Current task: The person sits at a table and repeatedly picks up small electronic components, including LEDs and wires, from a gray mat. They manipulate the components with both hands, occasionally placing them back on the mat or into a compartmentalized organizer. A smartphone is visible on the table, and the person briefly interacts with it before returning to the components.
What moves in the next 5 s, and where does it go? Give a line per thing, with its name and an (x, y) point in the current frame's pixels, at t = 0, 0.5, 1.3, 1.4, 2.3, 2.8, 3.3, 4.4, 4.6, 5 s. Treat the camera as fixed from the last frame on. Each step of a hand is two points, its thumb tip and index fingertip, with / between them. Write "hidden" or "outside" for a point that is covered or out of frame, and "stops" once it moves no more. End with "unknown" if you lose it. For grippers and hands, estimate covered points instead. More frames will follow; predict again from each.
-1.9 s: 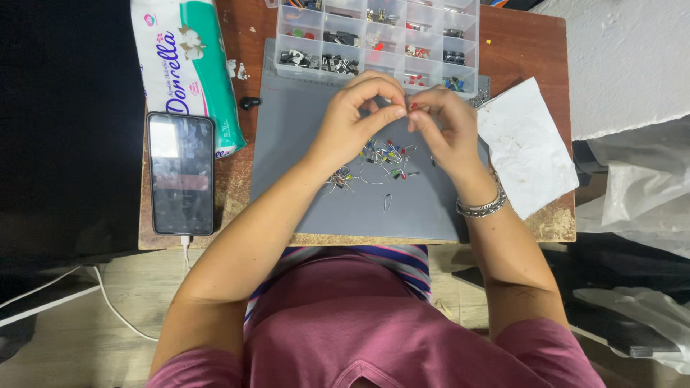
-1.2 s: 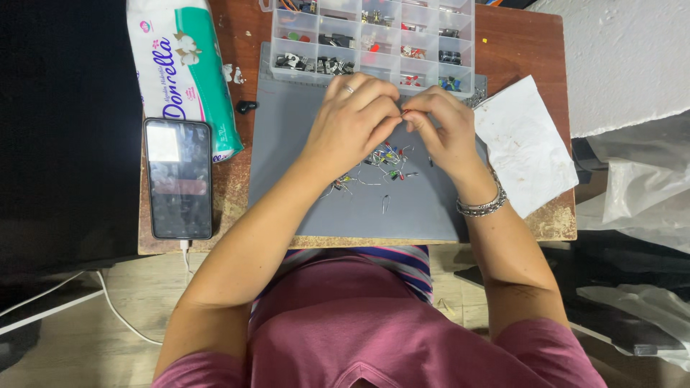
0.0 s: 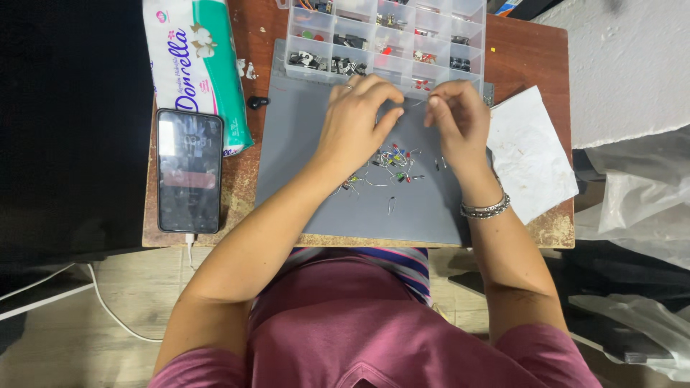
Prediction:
red LED with wire leads: (427, 100) (420, 105) (417, 105) (417, 108) (426, 102) (436, 88) hidden hidden hidden hidden
left hand: (397, 110)/(400, 104) (403, 109)/(405, 107) (410, 109)/(414, 102) (409, 114)/(414, 107) (411, 112)/(414, 97) (404, 102)/(399, 103) (390, 89)/(391, 95) (393, 94)/(396, 93) (392, 97)/(396, 95) (399, 112)/(401, 113)
right hand: (434, 96)/(432, 96) (426, 102)/(423, 102) (424, 105)/(421, 107) (419, 108)/(418, 109) (430, 100)/(429, 104) (442, 86)/(444, 93) (405, 118)/(403, 110) (374, 155)/(375, 156) (376, 150)/(372, 149) (414, 111)/(416, 112)

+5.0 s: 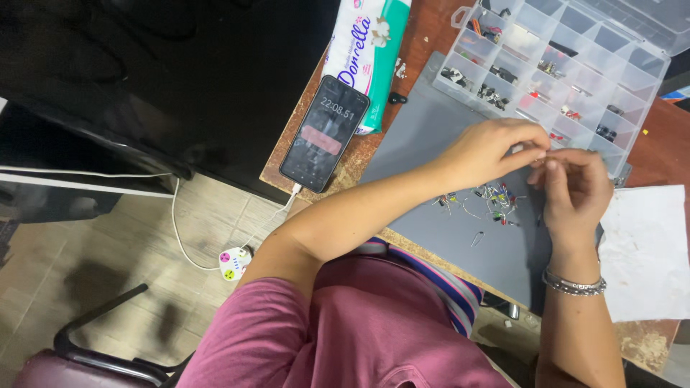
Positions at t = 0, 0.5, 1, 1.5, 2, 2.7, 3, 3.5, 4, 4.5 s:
yellow LED with wire leads: (547, 156) (556, 156) (544, 156) (544, 155) (538, 161) (548, 159) (550, 171) (557, 163) (553, 168) (608, 137)
left hand: (541, 153)/(541, 154) (545, 163)/(545, 156) (533, 156)/(534, 159) (531, 158)/(529, 155) (531, 155)/(524, 155) (541, 162)/(532, 164) (538, 174)/(542, 174) (537, 165)/(541, 168) (537, 170)/(544, 169) (537, 132)/(540, 132)
right hand: (553, 158)/(553, 159) (559, 158)/(564, 161) (550, 157)/(551, 158) (550, 159)/(550, 158) (533, 166)/(545, 157) (554, 156)/(547, 159) (554, 168)/(544, 170) (565, 159)/(556, 163) (561, 161)/(551, 172) (610, 138)/(613, 136)

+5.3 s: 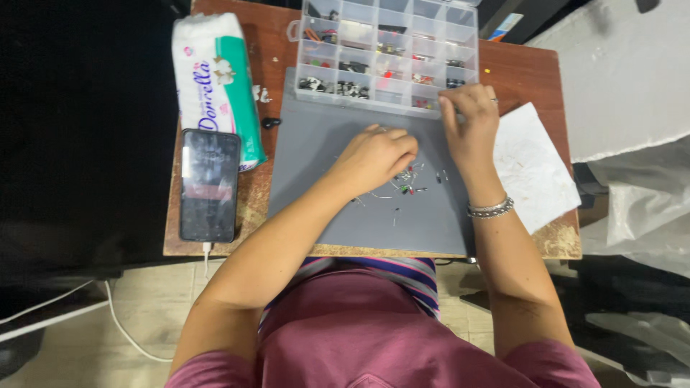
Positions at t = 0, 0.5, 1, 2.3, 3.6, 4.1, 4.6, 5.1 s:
left hand: (411, 156)/(409, 156) (379, 240)/(368, 241) (180, 295)/(171, 271) (158, 281)/(134, 240) (115, 195)/(135, 177) (150, 187)/(157, 171) (150, 236)/(156, 216) (218, 261)/(206, 232)
right hand: (440, 97)/(438, 96) (419, 115)/(427, 125) (523, 196)/(525, 218) (419, 234)/(418, 228) (407, 228)/(415, 238) (404, 222)/(410, 233) (409, 227)/(415, 234) (409, 228)/(415, 237)

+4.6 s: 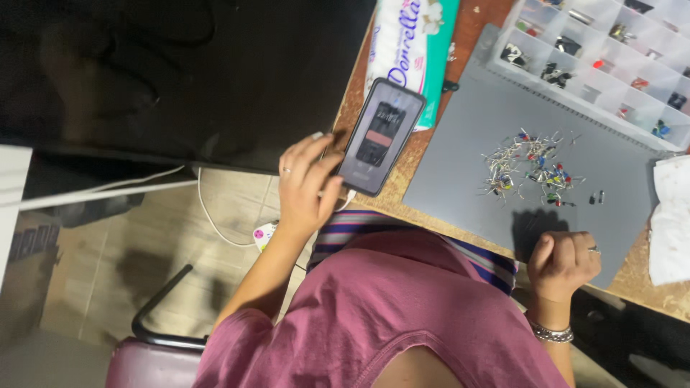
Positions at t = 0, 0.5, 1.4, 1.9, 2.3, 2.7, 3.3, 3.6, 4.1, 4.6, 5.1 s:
left hand: (339, 177)/(341, 156) (381, 214)/(374, 183) (359, 209)/(351, 180) (361, 224)/(355, 198) (356, 225)/(351, 198) (358, 220)/(354, 195) (356, 210)/(351, 176) (345, 212)/(347, 176) (366, 235)/(365, 201) stops

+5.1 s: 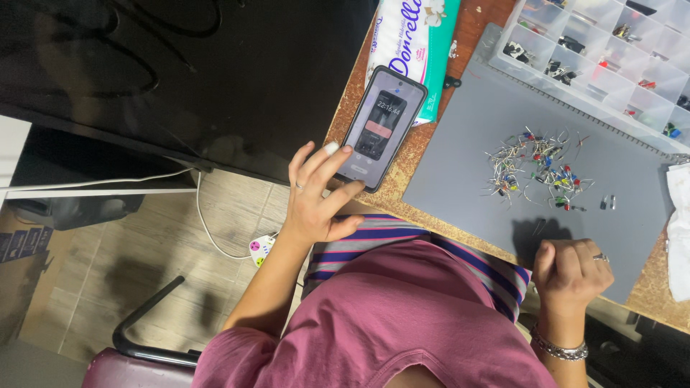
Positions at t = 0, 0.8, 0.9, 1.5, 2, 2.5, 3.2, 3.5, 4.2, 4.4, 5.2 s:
left hand: (361, 220)/(361, 188) (390, 189)/(381, 123) (393, 185)/(382, 122) (376, 200)/(366, 147) (437, 265)/(438, 234) (503, 221)/(518, 186) (503, 221)/(518, 184) (503, 219)/(518, 183) (512, 221)/(530, 181) (517, 220)/(536, 179) (540, 122)/(547, 120)
right hand: (552, 243)/(552, 254) (553, 243)/(556, 257) (553, 243)/(554, 256) (550, 242)/(552, 254) (553, 244)/(553, 255) (551, 242)/(552, 253) (554, 231)/(553, 246) (555, 230)/(554, 246) (543, 241)/(549, 256) (546, 241)/(549, 255) (635, 118)/(642, 125)

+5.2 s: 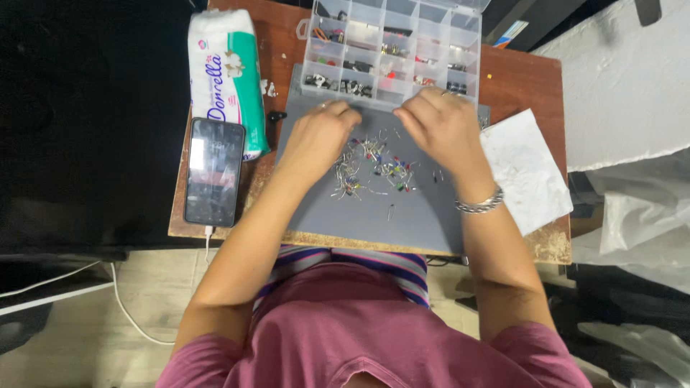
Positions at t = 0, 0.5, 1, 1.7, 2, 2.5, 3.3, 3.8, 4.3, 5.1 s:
left hand: (350, 128)/(355, 125) (357, 143)/(354, 136) (402, 155)/(403, 156) (401, 159)/(400, 160) (405, 152)/(402, 154) (391, 115)/(397, 109) (402, 125)/(397, 105) (393, 116)/(395, 117) stops
right hand: (398, 109)/(408, 113) (409, 112)/(416, 119) (413, 108)/(418, 117) (413, 106)/(417, 116) (413, 105)/(417, 115) (388, 125)/(396, 131) (399, 115)/(397, 134) (399, 115)/(395, 131) (397, 120)/(398, 126) (402, 110)/(400, 113)

